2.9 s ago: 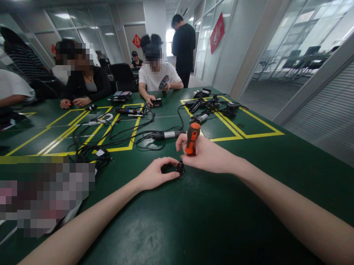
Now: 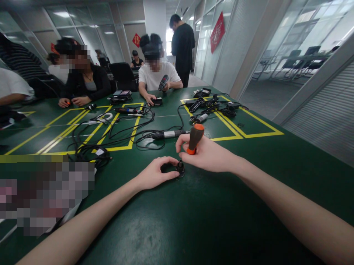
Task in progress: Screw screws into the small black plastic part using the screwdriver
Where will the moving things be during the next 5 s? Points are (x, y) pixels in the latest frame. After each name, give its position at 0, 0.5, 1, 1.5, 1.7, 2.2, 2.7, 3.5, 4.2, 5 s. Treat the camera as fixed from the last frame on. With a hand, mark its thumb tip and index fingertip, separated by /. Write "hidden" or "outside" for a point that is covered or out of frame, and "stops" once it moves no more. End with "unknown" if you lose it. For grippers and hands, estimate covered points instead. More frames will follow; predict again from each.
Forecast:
orange and black screwdriver: (194, 142) (189, 140) (193, 141) (191, 139) (190, 138) (190, 145) (195, 143) (207, 148) (192, 139) (195, 136)
right hand: (182, 157)/(180, 154) (184, 161)/(180, 155) (175, 148)/(182, 157) (177, 152)/(186, 130) (180, 155)/(181, 129) (184, 136)/(177, 132) (200, 130)/(194, 131) (219, 123)/(204, 151) (194, 118)/(192, 136) (192, 118)/(196, 138)

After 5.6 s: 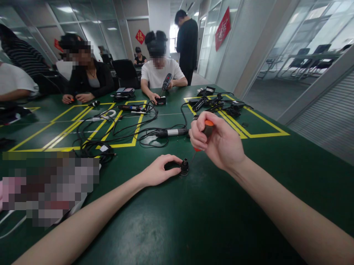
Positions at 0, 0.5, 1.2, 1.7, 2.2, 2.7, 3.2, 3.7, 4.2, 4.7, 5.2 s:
orange and black screwdriver: (205, 135) (200, 136) (200, 138) (205, 139) (202, 136) (201, 133) (201, 136) (198, 135) (191, 145) (198, 143) (203, 138)
right hand: (202, 112)/(207, 130) (196, 116)/(201, 127) (193, 118)/(199, 133) (198, 123)/(204, 133) (193, 115)/(200, 139) (187, 111)/(203, 138) (195, 114)/(201, 130) (189, 112)/(194, 132) (184, 123)/(192, 140) (186, 149)/(190, 146) (189, 150)/(190, 145)

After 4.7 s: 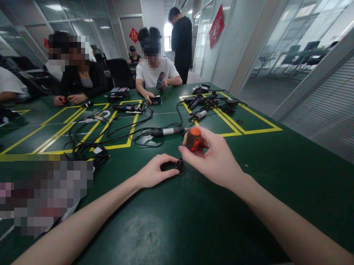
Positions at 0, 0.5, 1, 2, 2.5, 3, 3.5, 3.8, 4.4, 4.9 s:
orange and black screwdriver: (191, 141) (197, 136) (195, 136) (188, 135) (188, 136) (193, 137) (189, 136) (188, 139) (192, 139) (191, 136)
right hand: (180, 148)/(184, 145) (183, 149)/(184, 143) (182, 153)/(186, 146) (184, 152)/(184, 151) (182, 153)/(183, 157) (182, 155)/(187, 152) (184, 151)/(183, 150) (183, 154)/(183, 154) (181, 155)/(186, 154) (185, 152)/(184, 144)

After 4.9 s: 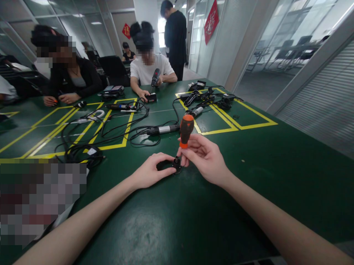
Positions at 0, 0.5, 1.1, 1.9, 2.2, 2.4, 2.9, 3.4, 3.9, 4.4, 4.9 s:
orange and black screwdriver: (186, 133) (190, 139) (185, 137) (185, 137) (186, 137) (193, 139) (188, 139) (192, 133) (186, 136) (190, 136) (189, 139)
right hand: (180, 150)/(179, 142) (177, 155)/(180, 149) (178, 156)/(181, 141) (180, 153)/(176, 139) (181, 154)/(176, 145) (179, 154)/(178, 150) (177, 155)/(179, 143) (179, 151)/(177, 139) (180, 152)/(178, 138) (179, 152)/(176, 144) (179, 153)/(176, 145)

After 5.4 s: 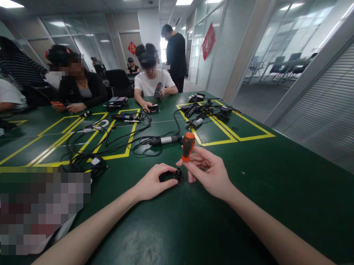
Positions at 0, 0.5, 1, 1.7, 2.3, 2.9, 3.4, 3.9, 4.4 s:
right hand: (182, 164)/(178, 150) (182, 165)/(182, 157) (183, 164)/(178, 157) (181, 165)/(179, 158) (181, 164)/(179, 158) (181, 167)/(179, 160) (181, 166)/(178, 159) (180, 166)/(178, 157) (178, 168)/(182, 159)

